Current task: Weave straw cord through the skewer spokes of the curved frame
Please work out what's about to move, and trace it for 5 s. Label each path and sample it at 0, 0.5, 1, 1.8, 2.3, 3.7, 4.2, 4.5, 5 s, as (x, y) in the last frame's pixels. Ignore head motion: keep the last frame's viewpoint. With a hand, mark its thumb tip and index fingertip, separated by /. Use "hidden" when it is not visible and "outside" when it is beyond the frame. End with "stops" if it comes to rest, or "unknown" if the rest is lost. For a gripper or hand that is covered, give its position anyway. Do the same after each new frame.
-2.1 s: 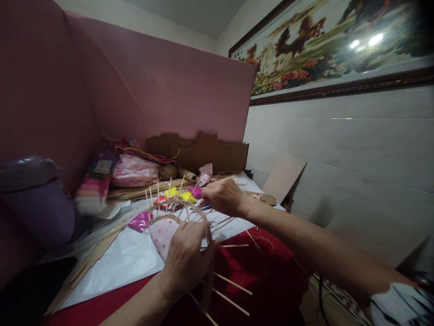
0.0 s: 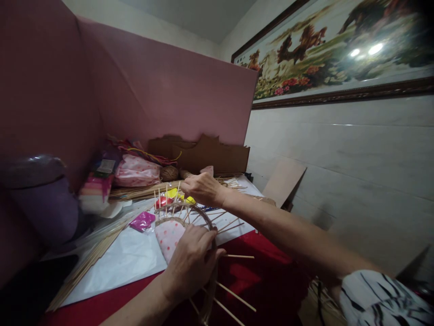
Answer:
curved woven frame with skewer spokes and polka-dot base: (191, 246) (189, 246) (182, 238) (176, 240) (176, 227) (214, 242) (218, 247) (219, 250) (221, 252)
long straw cord: (219, 216) (218, 219) (217, 222) (218, 205) hidden hidden hidden hidden hidden
left hand: (220, 249)/(219, 239) (207, 235)/(216, 233) (192, 221)/(196, 210) (190, 219)/(191, 203) (188, 199)/(185, 187) (192, 221)/(194, 217) (196, 226)/(199, 223) (194, 228)/(201, 221) (198, 225)/(201, 216)
right hand: (187, 190)/(187, 190) (188, 191)/(188, 192) (183, 195)/(183, 196) (232, 186)/(232, 185) outside/(198, 316) (229, 204)/(234, 201) (208, 225)/(208, 224) (207, 226)/(205, 223) (209, 228)/(200, 227)

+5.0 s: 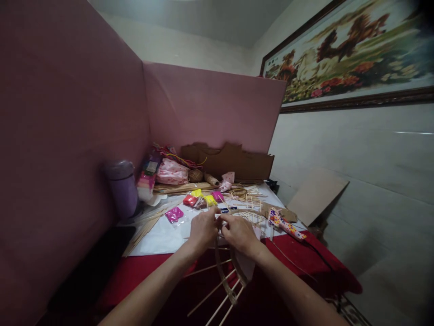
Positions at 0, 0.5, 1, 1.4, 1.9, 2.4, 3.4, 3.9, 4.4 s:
curved woven frame with skewer spokes and polka-dot base: (235, 246) (237, 249) (246, 248) (272, 254) (302, 256) (308, 231) (305, 188) (305, 182) (334, 184)
long straw cord: hidden (215, 221) (220, 228) (235, 227) (245, 215) (227, 231) (252, 255) (261, 257) (270, 259)
left hand: (217, 221)/(220, 214) (212, 212)/(210, 218) (210, 211)/(204, 218) (233, 222)/(242, 202) (228, 192)/(224, 200) (152, 184)/(147, 188) outside unknown
right hand: (226, 225)/(219, 223) (225, 222)/(221, 223) (234, 219)/(230, 219) (253, 218)/(247, 218) (280, 219)/(272, 221) (287, 200)/(281, 200) (286, 162)/(280, 161) (288, 155)/(282, 153) (318, 152)/(310, 150)

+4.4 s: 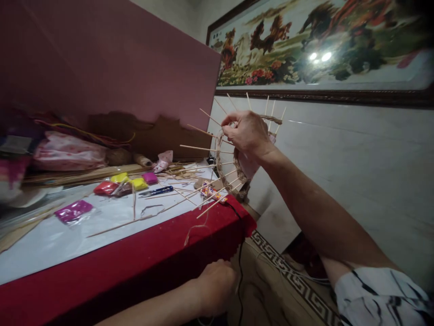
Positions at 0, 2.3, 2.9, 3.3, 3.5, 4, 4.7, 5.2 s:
curved woven frame with skewer spokes and polka-dot base: (238, 155) (164, 177) (146, 204) (146, 214) (147, 213) (148, 212) (150, 216) (147, 215)
long straw cord: (197, 230) (46, 266) (57, 250) (19, 252) (22, 246) (25, 244) (26, 248) (30, 246)
right hand: (227, 126)/(223, 125) (147, 155)/(143, 155) (135, 184)/(125, 184) (139, 193)/(131, 193) (142, 194)/(134, 189) (145, 196)/(139, 187) (144, 198)/(139, 193) (135, 205)/(135, 204)

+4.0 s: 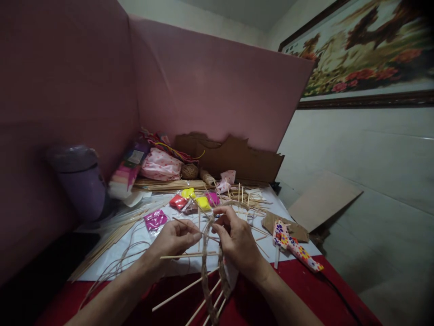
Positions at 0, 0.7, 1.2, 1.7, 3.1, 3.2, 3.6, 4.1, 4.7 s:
left hand: (205, 233)/(200, 238) (205, 234)/(206, 237) (203, 236)/(202, 238) (200, 233)/(199, 235) (199, 233)/(192, 235) (199, 234)/(191, 237) (201, 236)/(190, 244) (200, 235)/(186, 242) (193, 240)/(191, 245)
right hand: (218, 226)/(213, 213) (215, 226)/(211, 219) (207, 234)/(207, 233) (208, 237)/(206, 238) (207, 238)/(194, 226) (208, 237)/(195, 225) (208, 238)/(197, 225) (210, 240)/(194, 228) (221, 231)/(205, 215)

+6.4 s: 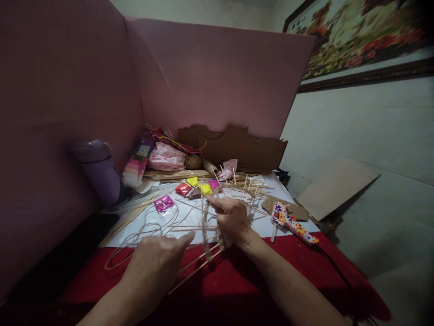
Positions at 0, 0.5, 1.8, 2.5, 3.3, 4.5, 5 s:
curved woven frame with skewer spokes and polka-dot base: (222, 220) (221, 219) (222, 216) (221, 218) (215, 220) (217, 213) (218, 211)
long straw cord: (139, 237) (146, 231) (148, 242) (147, 255) (144, 254) (142, 253) (146, 244)
left hand: (175, 247)/(192, 235) (180, 249)/(198, 240) (171, 267)/(182, 252) (189, 283)/(203, 267) (198, 263)/(204, 264) (190, 263)/(200, 262) (153, 269)/(165, 256)
right hand: (219, 207)/(206, 195) (217, 206)/(205, 193) (219, 201)/(211, 188) (219, 205)/(210, 191) (213, 211)/(204, 207) (207, 233)/(195, 232) (207, 227)/(196, 228)

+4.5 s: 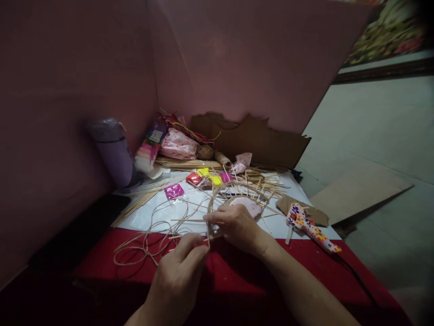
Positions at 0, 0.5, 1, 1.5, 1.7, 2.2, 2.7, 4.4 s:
curved woven frame with skewer spokes and polka-dot base: (229, 206) (232, 204) (233, 203) (232, 201) (233, 200) (234, 201) (237, 199) (252, 186)
long straw cord: (153, 239) (157, 231) (157, 230) (156, 236) (157, 235) (157, 236) (158, 237) (238, 261)
left hand: (201, 256)/(212, 255) (163, 257)/(176, 245) (167, 255)/(177, 250) (187, 264)/(203, 253) (189, 262)/(204, 250) (200, 256)/(211, 247) (217, 258)/(226, 246) unknown
right hand: (218, 225)/(205, 223) (219, 219)/(208, 219) (220, 218)/(207, 217) (221, 215)/(208, 211) (224, 215)/(207, 209) (228, 212)/(209, 203) (227, 209)/(210, 200) (231, 192)/(232, 198)

